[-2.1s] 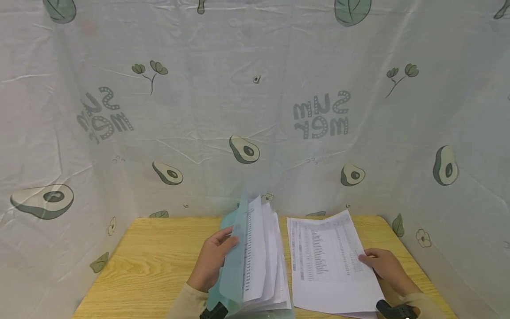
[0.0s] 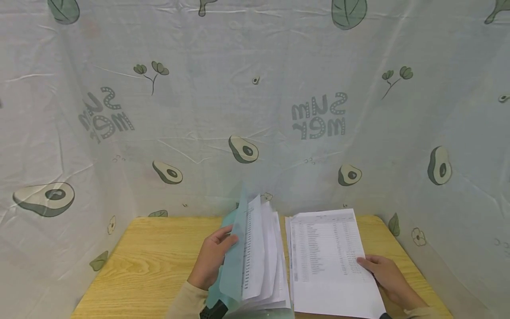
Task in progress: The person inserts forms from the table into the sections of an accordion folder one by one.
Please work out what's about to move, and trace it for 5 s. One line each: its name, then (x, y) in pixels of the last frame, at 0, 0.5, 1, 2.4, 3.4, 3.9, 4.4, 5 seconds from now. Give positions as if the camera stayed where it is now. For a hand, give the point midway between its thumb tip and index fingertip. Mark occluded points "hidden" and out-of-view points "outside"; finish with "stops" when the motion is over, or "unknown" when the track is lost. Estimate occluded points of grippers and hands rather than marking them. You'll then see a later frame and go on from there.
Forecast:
white printed form: (331, 262) (326, 267) (329, 263) (314, 256) (303, 264) (299, 265) (296, 265) (294, 265)
right hand: (362, 259) (353, 263) (358, 260) (336, 255) (315, 259) (303, 257) (296, 257) (300, 260)

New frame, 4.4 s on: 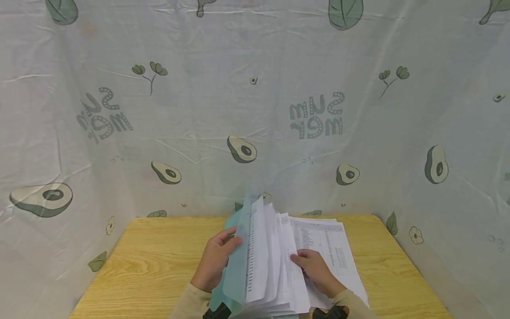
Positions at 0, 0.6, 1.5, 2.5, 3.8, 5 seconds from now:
white printed form: (328, 256) (328, 256) (328, 256) (328, 256) (328, 256) (299, 239)
right hand: (295, 257) (298, 259) (300, 263) (355, 261) (354, 262) (358, 260)

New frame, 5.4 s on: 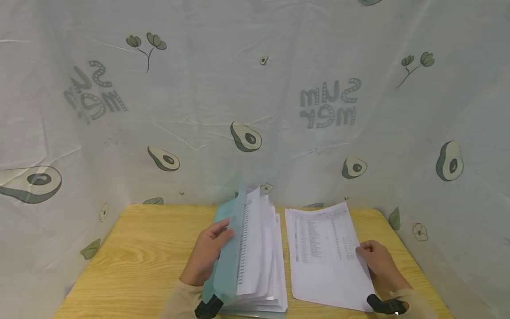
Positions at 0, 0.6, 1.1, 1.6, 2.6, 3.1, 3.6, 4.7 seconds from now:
white printed form: (328, 255) (331, 253) (337, 242) (339, 235) (307, 236) (283, 242) (282, 238) (261, 242)
left hand: (237, 224) (239, 225) (240, 225) (241, 226) (244, 228) stops
right hand: (364, 248) (365, 242) (375, 234) (378, 230) (343, 222) (317, 223) (317, 220) (276, 230)

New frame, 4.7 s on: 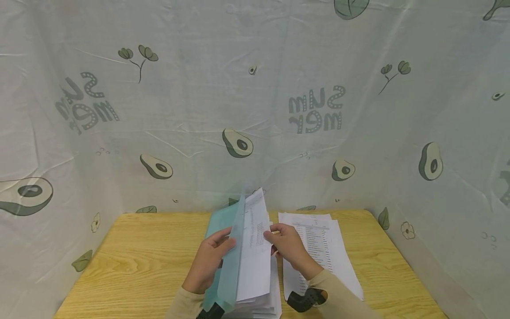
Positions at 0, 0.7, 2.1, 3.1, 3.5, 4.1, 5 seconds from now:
white printed form: (320, 253) (320, 253) (320, 253) (315, 258) (316, 259) (318, 260) (313, 262)
right hand: (269, 233) (266, 235) (345, 253) (345, 255) (346, 255) (348, 253) (340, 244)

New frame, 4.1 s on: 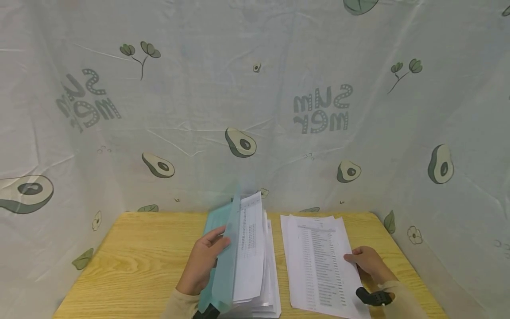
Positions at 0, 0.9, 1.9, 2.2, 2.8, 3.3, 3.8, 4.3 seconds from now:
white printed form: (323, 265) (318, 268) (322, 234) (316, 241) (311, 253) (317, 239) (315, 248) (306, 251)
right hand: (352, 257) (344, 248) (360, 227) (350, 233) (340, 243) (347, 240) (344, 240) (337, 240)

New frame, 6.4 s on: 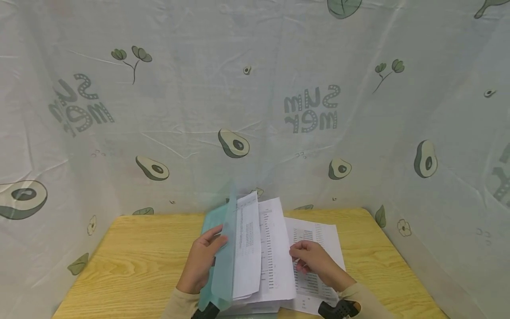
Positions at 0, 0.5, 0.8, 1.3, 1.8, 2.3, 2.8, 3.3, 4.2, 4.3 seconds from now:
white printed form: (274, 251) (268, 246) (263, 248) (270, 249) (266, 252) (265, 253) hidden hidden hidden hidden
left hand: (231, 230) (231, 231) (230, 230) (230, 230) (232, 230) (233, 230) (232, 230) (231, 228) (222, 223) (222, 223)
right hand: (294, 251) (281, 243) (273, 244) (283, 246) (272, 245) (272, 247) (302, 241) (344, 251) (345, 260) (345, 260)

